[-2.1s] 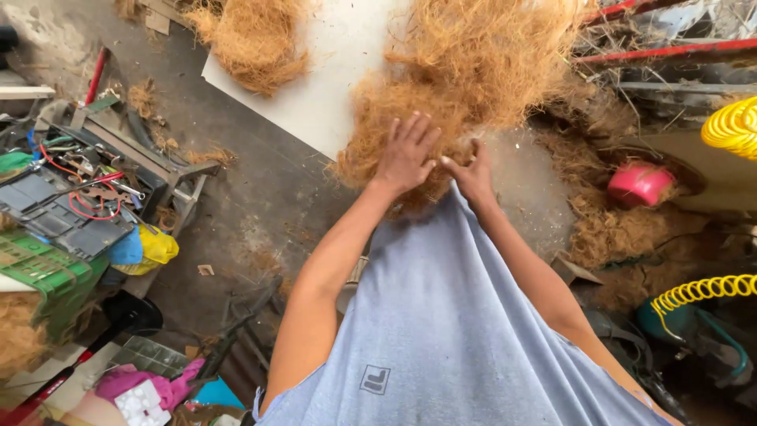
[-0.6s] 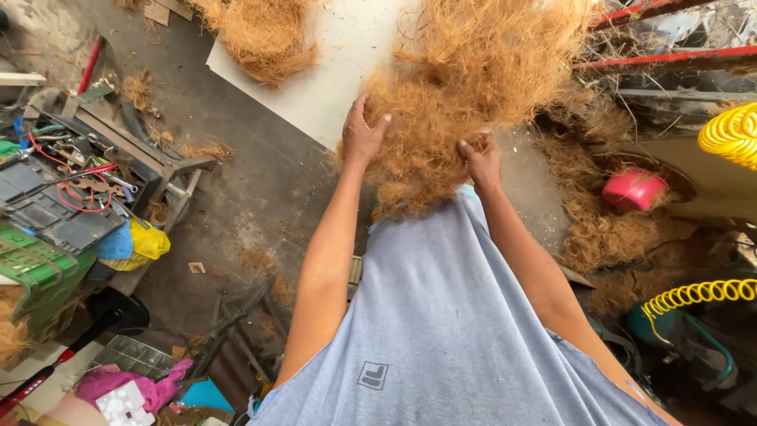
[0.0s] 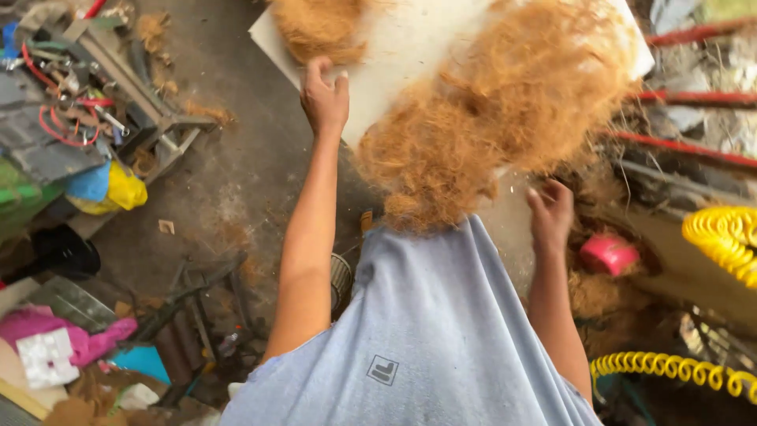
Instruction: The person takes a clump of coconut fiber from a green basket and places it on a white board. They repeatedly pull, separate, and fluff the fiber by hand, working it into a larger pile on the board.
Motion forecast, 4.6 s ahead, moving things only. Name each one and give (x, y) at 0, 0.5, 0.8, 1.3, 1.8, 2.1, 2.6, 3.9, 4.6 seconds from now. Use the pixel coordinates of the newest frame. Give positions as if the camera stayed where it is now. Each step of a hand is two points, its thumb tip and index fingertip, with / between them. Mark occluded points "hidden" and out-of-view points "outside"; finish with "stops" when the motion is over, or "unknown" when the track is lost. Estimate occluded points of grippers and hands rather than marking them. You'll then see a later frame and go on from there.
small clump of coconut fiber: (321, 25) (359, 25) (369, 51) (333, 5) (349, 9) stops
large fluffed coconut fiber pile: (491, 112) (491, 112) (491, 112) (491, 112) (491, 112) (477, 116) (476, 121) (480, 119) (471, 120)
left hand: (343, 77)/(332, 69) (332, 67)/(317, 40) (340, 90)/(336, 67) (311, 40)/(302, 23) (467, 94)/(444, 72) (498, 153)/(491, 152) (455, 158)/(449, 159) (495, 140)/(481, 113) (500, 179)/(476, 148)
right hand: (530, 191)/(544, 182) (427, 82)/(467, 27) (403, 48)/(401, 32) outside/(632, 3) (587, 153)/(594, 141) (535, 140)/(538, 140) (621, 84)/(618, 91) (612, 113)/(615, 98) (644, 67)/(663, 39)

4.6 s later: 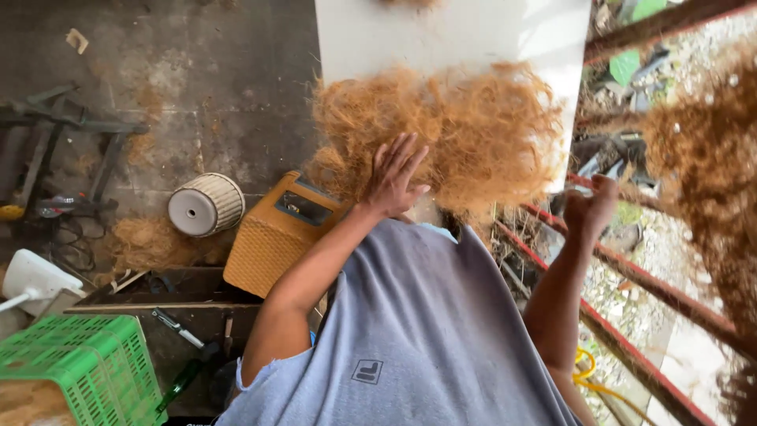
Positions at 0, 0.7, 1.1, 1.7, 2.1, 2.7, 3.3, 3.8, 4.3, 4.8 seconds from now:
small clump of coconut fiber: (408, 4) (408, 4) outside (396, 1) (375, 31) stops
left hand: (427, 186)/(428, 146) (407, 30)/outside (403, 42)/outside (407, 40)/outside (469, 194)/(471, 136) (444, 204)/(436, 197) (443, 192)/(436, 185) (397, 194)/(391, 194) (392, 197)/(390, 200) (403, 196)/(401, 190)
right hand: (561, 179)/(582, 167) outside (423, 9)/(425, 17) (584, 143)/(588, 146) (515, 190)/(513, 200) (527, 192)/(527, 197) (452, 205)/(466, 196) (495, 192)/(497, 197) (523, 200)/(525, 205) (570, 181)/(571, 181)

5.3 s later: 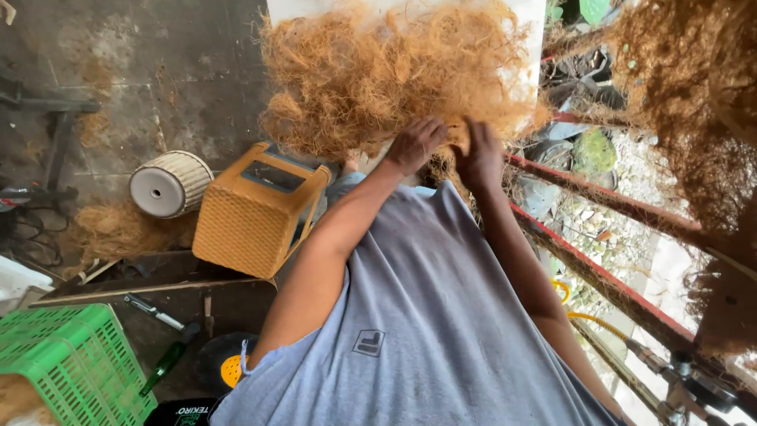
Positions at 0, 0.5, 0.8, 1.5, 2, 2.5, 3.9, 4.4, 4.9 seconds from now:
large fluffed coconut fiber pile: (400, 83) (400, 85) (401, 84) (394, 80) (397, 76) (399, 71) stops
left hand: (436, 139)/(444, 134) (415, 150)/(422, 129) (381, 147)/(383, 116) (296, 113)/(259, 108) (307, 114)/(290, 97) outside outside outside (427, 87)/(421, 66)
right hand: (456, 143)/(468, 122) (498, 131)/(508, 129) (474, 134)/(499, 98) (474, 118)/(477, 104) (347, 129)/(351, 101) outside outside (513, 106)/(538, 86) (467, 111)/(474, 106)

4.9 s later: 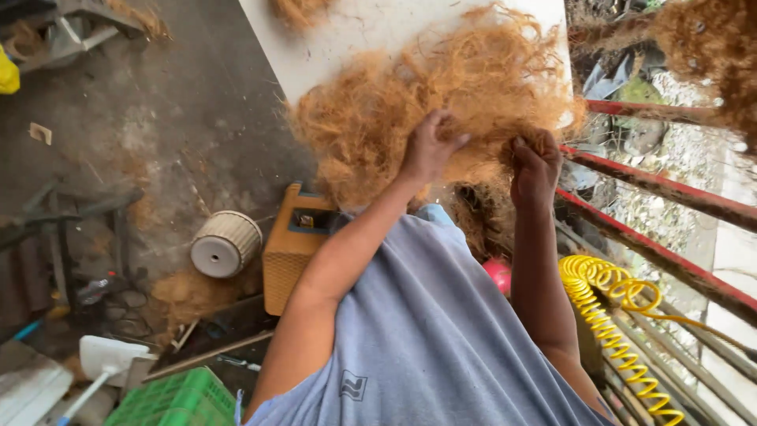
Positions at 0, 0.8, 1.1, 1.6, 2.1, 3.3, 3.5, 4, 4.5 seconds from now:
large fluffed coconut fiber pile: (432, 109) (436, 132) (433, 129) (428, 128) (429, 124) (432, 125) (432, 121) (420, 120) (420, 117)
left hand: (474, 141)/(462, 120) (493, 176)/(484, 135) (456, 152)/(440, 124) (508, 149)/(501, 147) (440, 151)/(435, 147) (452, 67)/(451, 68) (479, 76)/(480, 49) (513, 15)/(518, 20) (549, 22)/(541, 38)
right hand: (517, 145)/(524, 139) (497, 166)/(507, 167) (533, 134)/(536, 136) (531, 120)/(534, 129) (596, 76)/(594, 90) (607, 47)/(614, 48) (581, 33)/(591, 28) (571, 33)/(577, 29) (578, 54)/(583, 48)

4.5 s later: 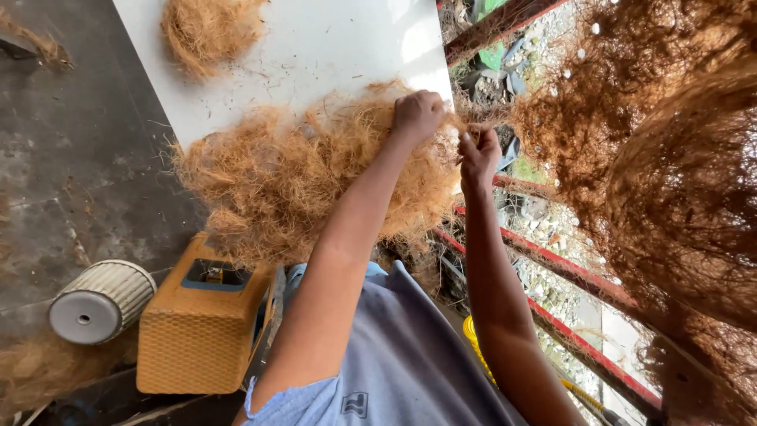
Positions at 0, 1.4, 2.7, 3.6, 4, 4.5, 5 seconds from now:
small clump of coconut fiber: (211, 31) (211, 31) (210, 11) (235, 143) (200, 72) (243, 24) (243, 24)
large fluffed coconut fiber pile: (325, 175) (334, 174) (345, 174) (345, 174) (345, 174) (345, 174) (346, 163)
left hand: (440, 105)/(434, 117) (436, 119)/(443, 110) (200, 43)/outside (197, 128)/(188, 127) (157, 58)/(174, 76) (367, 133)/(354, 116) (427, 129)/(424, 135)
right hand: (463, 134)/(467, 130) (480, 183)/(480, 180) (395, 192)/(413, 173) (234, 192)/(233, 184) (339, 236)/(336, 235) (446, 209)/(454, 210) (471, 194)/(469, 203)

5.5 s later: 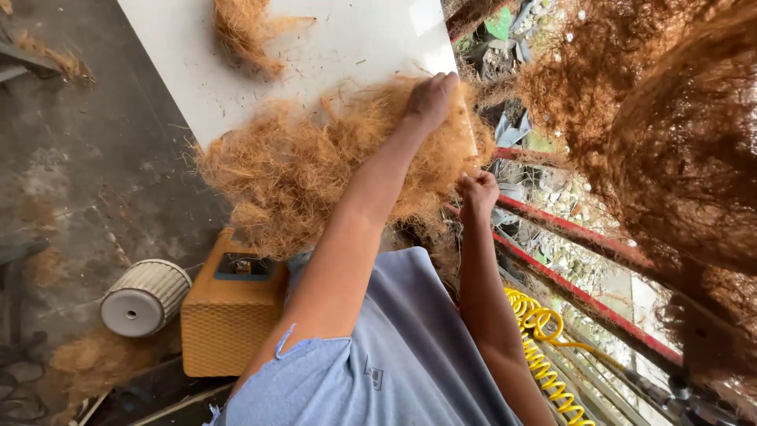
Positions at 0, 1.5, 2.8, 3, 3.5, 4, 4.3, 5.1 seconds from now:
small clump of coconut fiber: (246, 31) (266, 82) (216, 95) stops
large fluffed coconut fiber pile: (343, 163) (307, 159) (347, 177) (341, 178) (332, 179) (336, 182) (346, 177) (349, 179)
left hand: (442, 90)/(446, 94) (263, 126)/(260, 106) (324, 231)/(321, 233) (310, 227)/(304, 229) (277, 165)/(274, 163) (320, 203)/(323, 186) (328, 224)/(327, 223) (328, 225)/(327, 218)
right hand: (462, 181)/(474, 178) (265, 91)/(268, 95) (344, 211)/(340, 222) (359, 203)/(350, 214) (394, 210)/(384, 221) (398, 222)/(391, 224) (377, 209)/(371, 217) (326, 230)/(333, 227)

